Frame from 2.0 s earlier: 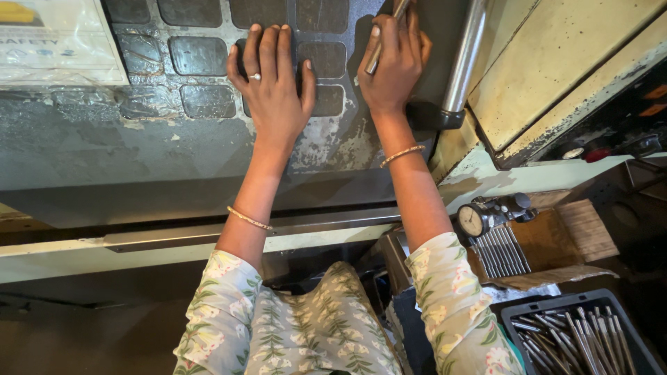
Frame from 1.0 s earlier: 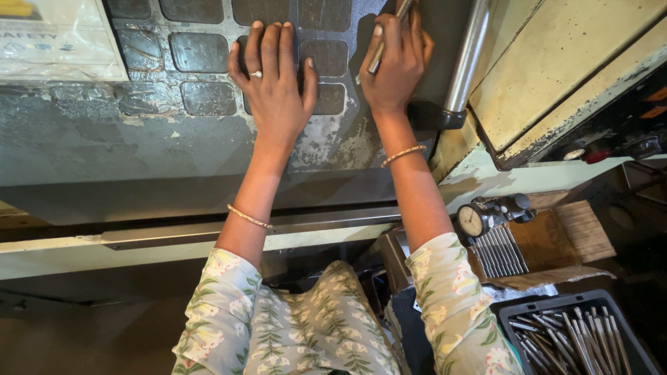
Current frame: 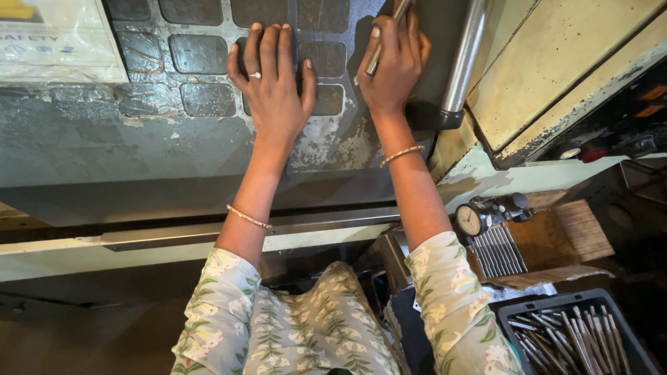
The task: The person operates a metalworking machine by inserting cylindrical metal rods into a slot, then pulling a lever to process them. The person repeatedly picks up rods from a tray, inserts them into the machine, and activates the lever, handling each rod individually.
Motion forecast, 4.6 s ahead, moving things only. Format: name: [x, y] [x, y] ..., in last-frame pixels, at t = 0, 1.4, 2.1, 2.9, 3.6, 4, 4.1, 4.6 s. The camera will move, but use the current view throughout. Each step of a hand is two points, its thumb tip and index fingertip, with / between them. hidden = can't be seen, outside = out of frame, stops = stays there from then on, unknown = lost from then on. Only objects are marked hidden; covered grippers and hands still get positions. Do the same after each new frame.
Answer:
grey sliding machine door with steel handle: [239, 100] [239, 100] [248, 88] [203, 112] outside outside outside outside
cylindrical steel rod: [387, 34] [383, 46] [387, 42] [369, 110] [275, 242] [266, 196] [252, 185] [226, 129]
left hand: [306, 62]/[284, 29] [305, 33]/[279, 13] outside [515, 15]/[485, 32] [279, 27]/[262, 40] [93, 10]/[78, 20] [67, 19]/[38, 24] [57, 17]/[9, 23]
right hand: [378, 27]/[377, 22] [371, 58]/[368, 46] [354, 81]/[359, 62] [348, 168]/[347, 149] [271, 252]/[262, 240] [259, 202]/[249, 191] [251, 190]/[247, 178] [228, 112]/[233, 82]

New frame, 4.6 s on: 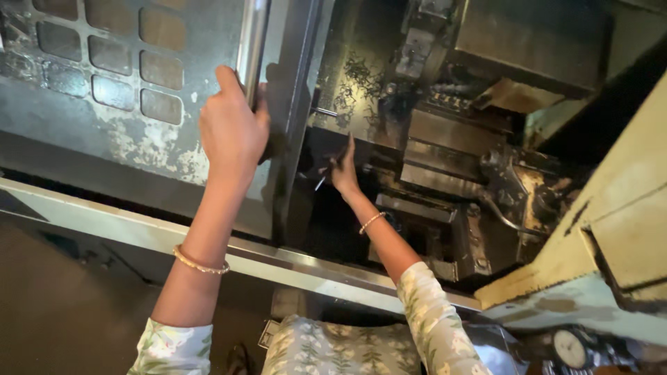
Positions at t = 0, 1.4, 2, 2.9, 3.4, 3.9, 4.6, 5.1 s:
grey sliding machine door with steel handle: [90, 96] [115, 89] [104, 94] [111, 92] [109, 96] [103, 108] [106, 119] [206, 187]
cylindrical steel rod: [326, 174] [345, 104] [349, 125] [320, 93] [321, 100] [320, 108] [323, 126] hidden
cylindrical steel rod: [324, 111] [330, 113] [330, 118] [313, 123] [314, 130] [335, 117] [321, 245] outside
left hand: [260, 86]/[232, 86] [274, 93]/[247, 94] [264, 94]/[237, 96] [255, 91]/[231, 95] [261, 99]/[236, 100] [263, 101]/[237, 105] [265, 110]/[247, 101] [259, 124]/[251, 119]
right hand: [332, 160]/[344, 136] [340, 114]/[334, 114] [337, 131]/[349, 127] [304, 145]/[328, 122] [306, 151]/[328, 126] [324, 117]/[332, 114] [336, 247]/[330, 244] [474, 360]/[466, 343]

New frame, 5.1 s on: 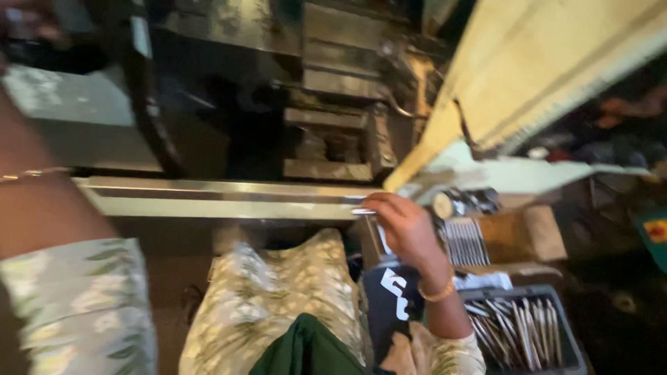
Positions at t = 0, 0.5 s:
grey sliding machine door with steel handle: [47, 99] [170, 106]
cylindrical steel rod: [365, 210] [492, 191]
left hand: [89, 0]/outside [227, 10]/outside
right hand: [377, 217]/[368, 204] [496, 200]/[497, 185]

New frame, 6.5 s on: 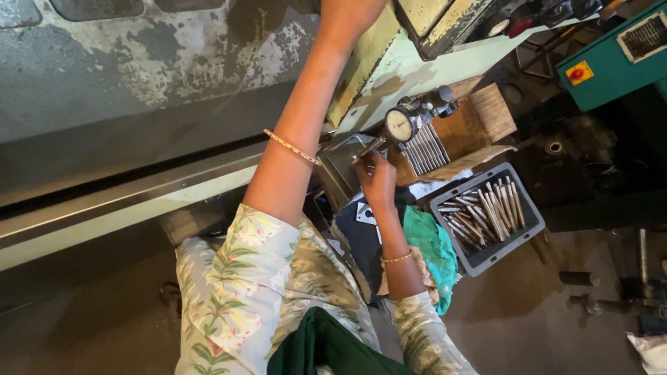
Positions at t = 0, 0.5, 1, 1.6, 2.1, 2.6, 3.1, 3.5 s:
cylindrical steel rod: [369, 149] [371, 152] [401, 193] [413, 217] [397, 213] [362, 226] [356, 226] [354, 226]
small flat metal snap gauge: [366, 214] [366, 214] [366, 214] [368, 217] [352, 225] stops
right hand: [357, 162]/[362, 154] [363, 161]/[366, 154] [402, 193]/[398, 192] [413, 216]/[410, 213] [396, 219]/[390, 215] [366, 231]/[369, 225] stops

